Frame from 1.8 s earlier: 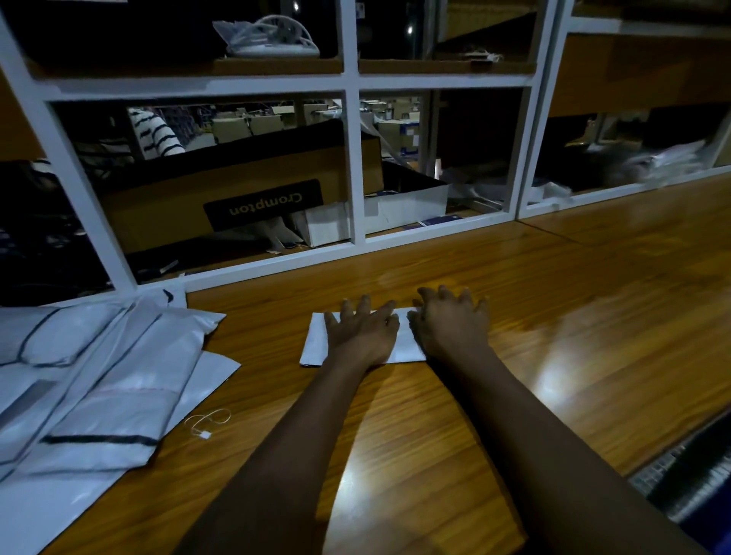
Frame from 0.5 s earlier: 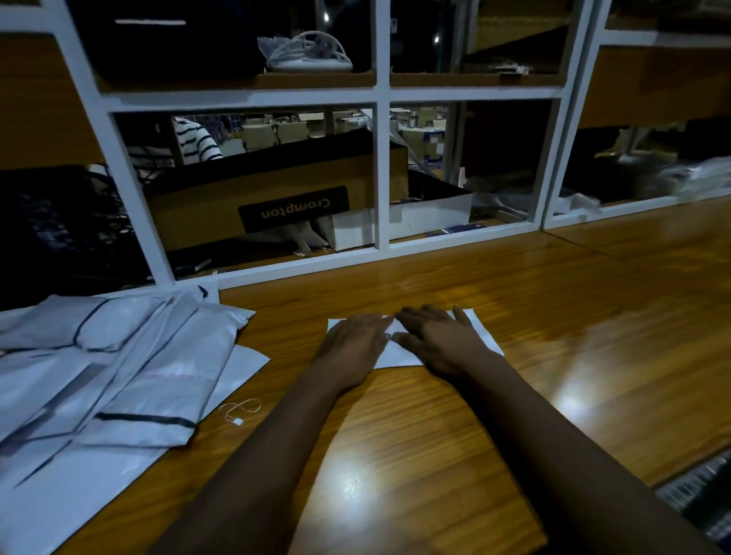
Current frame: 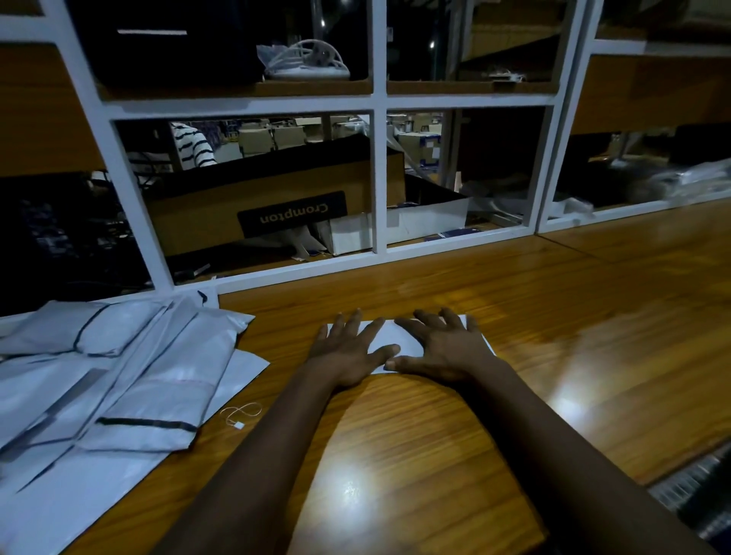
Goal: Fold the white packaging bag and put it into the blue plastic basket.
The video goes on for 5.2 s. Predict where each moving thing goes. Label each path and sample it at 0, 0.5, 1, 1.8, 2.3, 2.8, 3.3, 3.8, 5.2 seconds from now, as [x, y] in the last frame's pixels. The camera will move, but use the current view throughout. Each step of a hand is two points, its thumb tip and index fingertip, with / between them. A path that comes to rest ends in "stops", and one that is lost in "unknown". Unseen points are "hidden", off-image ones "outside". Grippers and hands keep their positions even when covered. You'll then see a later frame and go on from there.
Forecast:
white packaging bag: [405, 344] [404, 348] [410, 348] [407, 365] [404, 359] [399, 360] [420, 361] [421, 375] outside
left hand: [394, 344]/[380, 315] [375, 339]/[353, 314] [391, 354]/[383, 323] [396, 345]/[391, 318] [379, 347]/[371, 319] [376, 343]/[362, 315] [358, 365]/[353, 335] [362, 363]/[359, 337] outside
right hand: [388, 360]/[399, 316] [431, 336]/[446, 324] [398, 352]/[401, 322] [411, 338]/[425, 334] [411, 339]/[433, 314] [390, 377]/[409, 324] [408, 359]/[415, 330] [402, 395]/[414, 343] outside

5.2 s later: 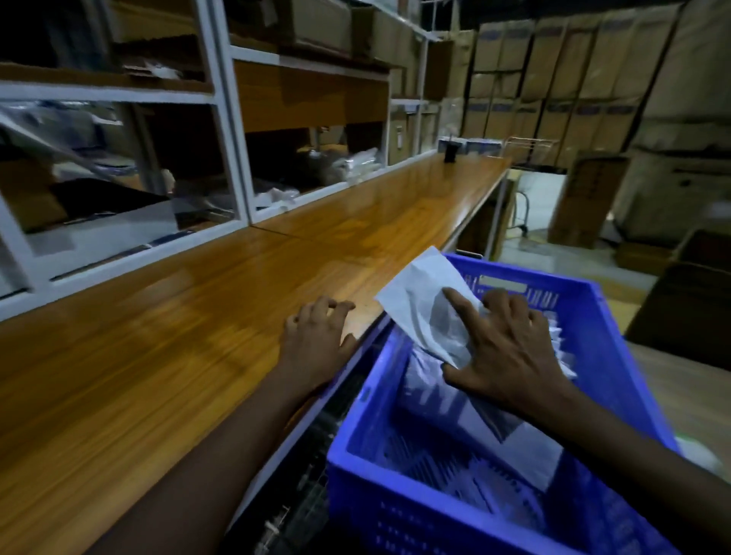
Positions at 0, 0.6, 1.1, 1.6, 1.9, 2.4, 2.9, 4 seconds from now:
white packaging bag: [463, 332] [479, 408] [474, 415] [477, 418] [477, 424] [476, 435] [476, 435] hidden
left hand: [353, 332]/[350, 307] [355, 337]/[354, 318] [353, 338]/[352, 318] [353, 339]/[352, 318] [352, 339]/[351, 322] [250, 362]/[257, 345] outside outside
right hand: [443, 368]/[454, 293] [485, 494]/[451, 386] [444, 420]/[439, 347] [448, 422]/[442, 346] [439, 401]/[439, 343] [326, 330]/[323, 287] [37, 422]/[36, 382] outside

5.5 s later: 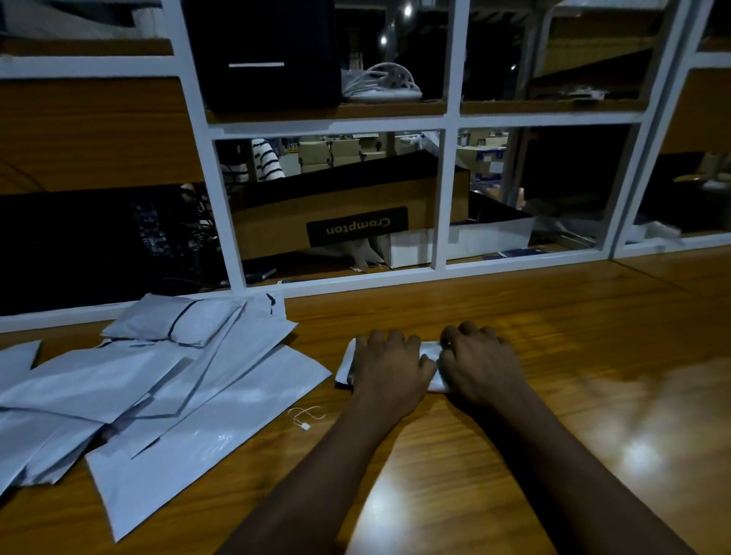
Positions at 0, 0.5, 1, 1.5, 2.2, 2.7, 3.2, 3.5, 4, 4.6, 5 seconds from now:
white packaging bag with black strip at one end: [423, 365] [448, 360] [443, 361] [445, 360] [482, 363] [481, 362] [477, 362] [475, 362] [469, 366] [470, 365] [490, 367]
left hand: [423, 362]/[406, 366] [434, 355]/[436, 326] [436, 337]/[436, 337] [458, 348]/[455, 324] [452, 336]/[449, 329] [448, 343]/[449, 321] [450, 341]/[447, 323] [455, 335]/[445, 323] [488, 352]/[481, 326] [434, 343]/[430, 322] [450, 342]/[444, 323]
right hand: [443, 350]/[449, 350] [445, 357]/[447, 331] [463, 338]/[464, 342] [466, 342]/[470, 326] [461, 339]/[457, 329] [464, 348]/[460, 324] [489, 344]/[484, 327] [495, 339]/[497, 330] [491, 348]/[501, 326] [496, 343]/[496, 345] [463, 346]/[463, 331]

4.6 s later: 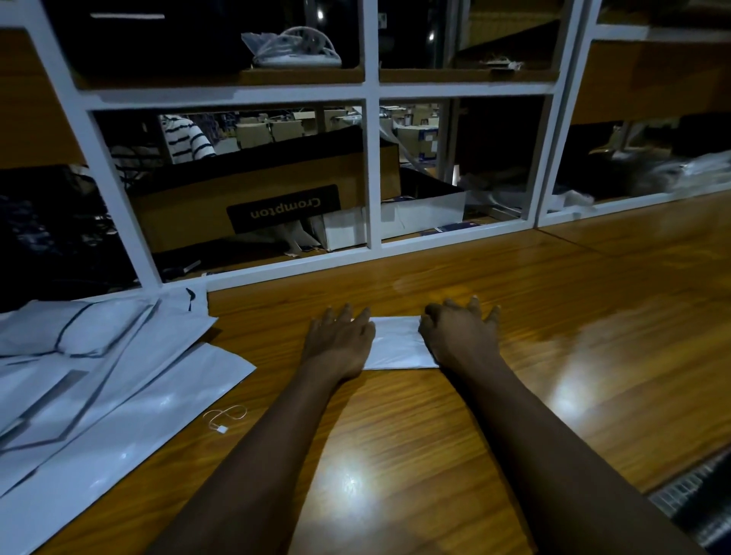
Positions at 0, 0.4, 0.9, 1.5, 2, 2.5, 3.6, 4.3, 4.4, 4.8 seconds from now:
white packaging bag with black strip at one end: [403, 342] [423, 342] [423, 343] [410, 345] [408, 341] [412, 340] [412, 342] [406, 347] stops
left hand: [366, 323]/[364, 303] [382, 321]/[377, 302] [393, 321]/[388, 308] [413, 336]/[405, 304] [391, 320]/[383, 302] [384, 327]/[380, 301] [384, 335]/[383, 313] [406, 342]/[407, 309] [406, 340]/[407, 308] [407, 333]/[408, 310]
right hand: [427, 317]/[429, 319] [394, 323]/[397, 309] [410, 319]/[411, 314] [413, 335]/[430, 346] [411, 320]/[425, 310] [396, 330]/[407, 326] [391, 338]/[389, 314] [421, 357]/[436, 345] [417, 356]/[429, 339] [413, 343]/[422, 340]

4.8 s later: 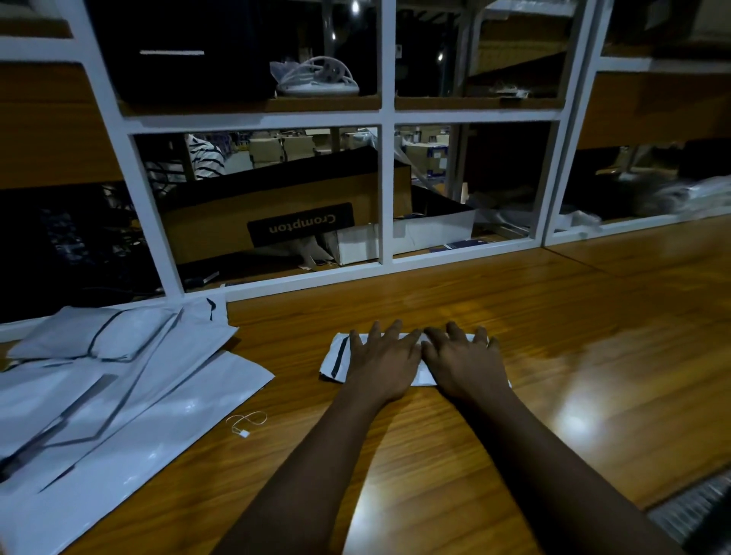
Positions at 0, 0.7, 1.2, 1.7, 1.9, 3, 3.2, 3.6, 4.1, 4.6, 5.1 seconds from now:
white packaging bag with black strip at one end: [415, 359] [420, 365] [418, 366] [425, 378] [433, 380] [426, 381] [421, 383] [415, 391] [463, 395] outside outside
left hand: [418, 347]/[419, 325] [421, 362]/[414, 334] [378, 372]/[379, 337] [384, 376]/[383, 336] [387, 370]/[387, 340] [374, 368]/[369, 339] [369, 368]/[364, 337] [366, 365]/[365, 338] [385, 363]/[384, 335] [524, 357]/[516, 317] [687, 424]/[681, 392]
right hand: [425, 356]/[432, 354] [434, 369]/[438, 334] [416, 373]/[415, 336] [403, 375]/[398, 335] [398, 387]/[409, 374] [423, 374]/[422, 343] [410, 406]/[409, 351] [410, 414]/[408, 347] [417, 409]/[427, 335] [587, 397]/[613, 312] outside

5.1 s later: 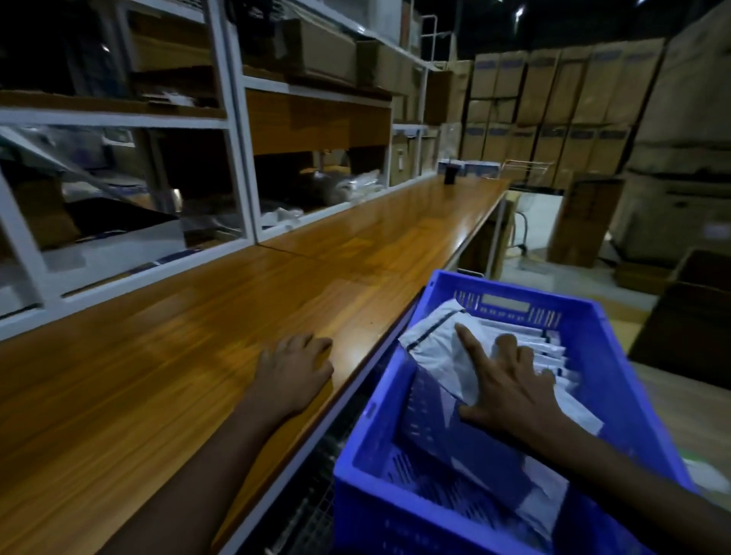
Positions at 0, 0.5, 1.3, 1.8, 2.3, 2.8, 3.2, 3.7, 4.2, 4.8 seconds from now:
white packaging bag with black strip at one end: [497, 381] [491, 450] [487, 435] [488, 437] [495, 457] hidden hidden hidden hidden hidden
left hand: [332, 358]/[331, 336] [329, 360]/[327, 336] [329, 362]/[327, 336] [328, 361]/[326, 337] [160, 383]/[165, 361] outside outside outside outside outside
right hand: [449, 404]/[462, 318] [458, 510]/[438, 399] [451, 442]/[448, 373] [434, 411]/[434, 359] [218, 351]/[221, 302] outside outside outside outside outside

